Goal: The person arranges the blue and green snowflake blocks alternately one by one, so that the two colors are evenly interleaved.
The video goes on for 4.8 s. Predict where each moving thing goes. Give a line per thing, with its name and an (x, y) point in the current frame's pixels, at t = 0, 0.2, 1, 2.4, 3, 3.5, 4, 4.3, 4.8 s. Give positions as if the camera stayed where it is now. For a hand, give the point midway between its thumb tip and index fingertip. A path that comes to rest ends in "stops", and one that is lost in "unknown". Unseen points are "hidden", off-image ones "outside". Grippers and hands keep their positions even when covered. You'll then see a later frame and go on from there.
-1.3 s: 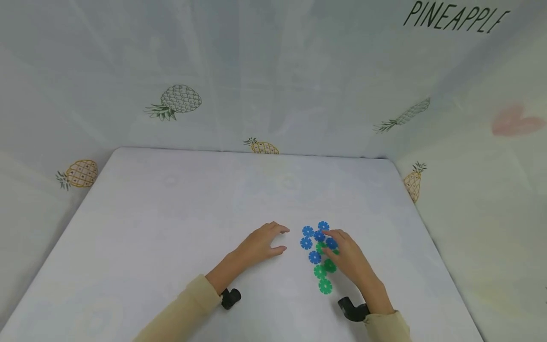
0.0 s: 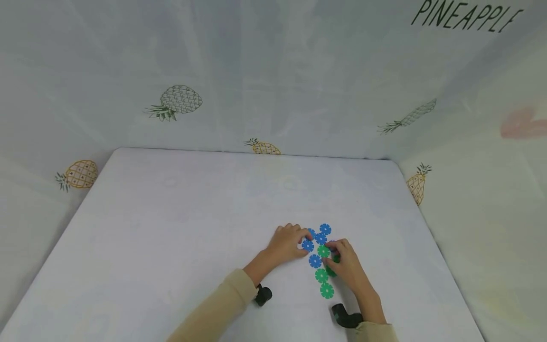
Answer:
blue snowflake block: (308, 245) (309, 246) (308, 246) (305, 247) (300, 246) (297, 243) (293, 243) (271, 234) (225, 208)
left hand: (313, 250) (313, 250) (314, 251) (310, 252) (303, 250) (300, 247) (293, 244) (270, 233) (220, 207)

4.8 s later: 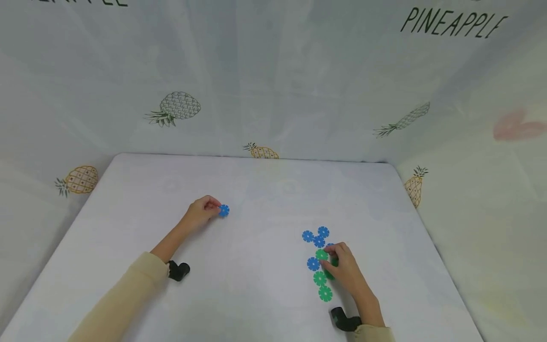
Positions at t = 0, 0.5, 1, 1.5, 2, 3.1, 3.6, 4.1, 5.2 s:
blue snowflake block: (223, 211) (206, 210) stops
green snowflake block: (321, 255) (321, 255) (321, 255) (321, 255) (321, 254) (301, 243) (256, 235) (229, 221) (215, 212)
left hand: (218, 210) (200, 208) (193, 210) (196, 211) (194, 210) (198, 215) stops
right hand: (326, 261) (326, 260) (326, 260) (326, 260) (326, 260) (304, 248) (258, 239) (229, 224) (215, 214)

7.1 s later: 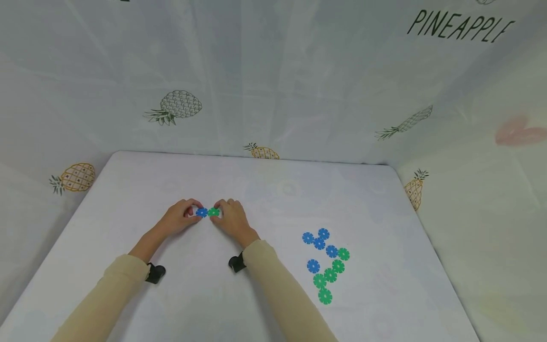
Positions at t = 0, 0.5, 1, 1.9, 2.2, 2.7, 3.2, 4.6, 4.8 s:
right hand: (212, 214) (212, 223) (247, 234) (308, 255) (310, 259) (315, 268) (316, 270) (315, 269) (313, 267)

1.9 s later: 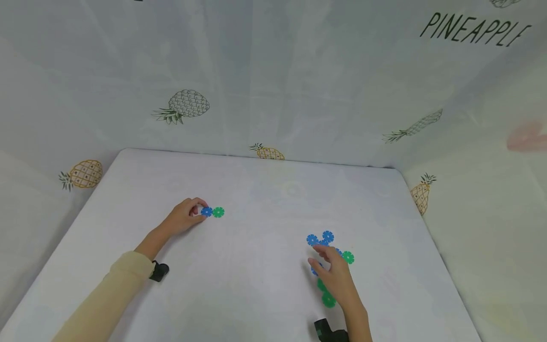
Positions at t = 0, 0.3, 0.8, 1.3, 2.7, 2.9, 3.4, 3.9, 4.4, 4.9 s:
blue snowflake block: (315, 270) (315, 270) (317, 267) (317, 268) (316, 267) (314, 265) (300, 253) (277, 240) (258, 227) (241, 218)
right hand: (313, 257) (315, 261) (319, 270) (320, 273) (319, 271) (318, 269) (305, 257) (283, 243) (262, 231) (244, 221)

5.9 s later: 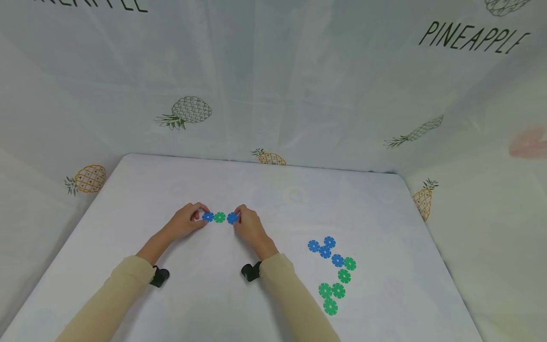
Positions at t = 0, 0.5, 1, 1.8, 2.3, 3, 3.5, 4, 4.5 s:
right hand: (235, 220) (234, 221) (233, 220) (234, 219) (233, 219) (234, 219) (237, 224) (260, 230) (298, 239)

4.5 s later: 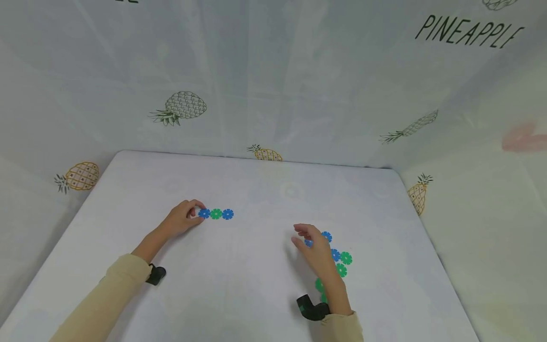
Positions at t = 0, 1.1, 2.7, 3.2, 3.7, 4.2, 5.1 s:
right hand: (294, 235) (356, 256) (353, 263) (353, 264) (353, 264) (353, 264) (346, 258)

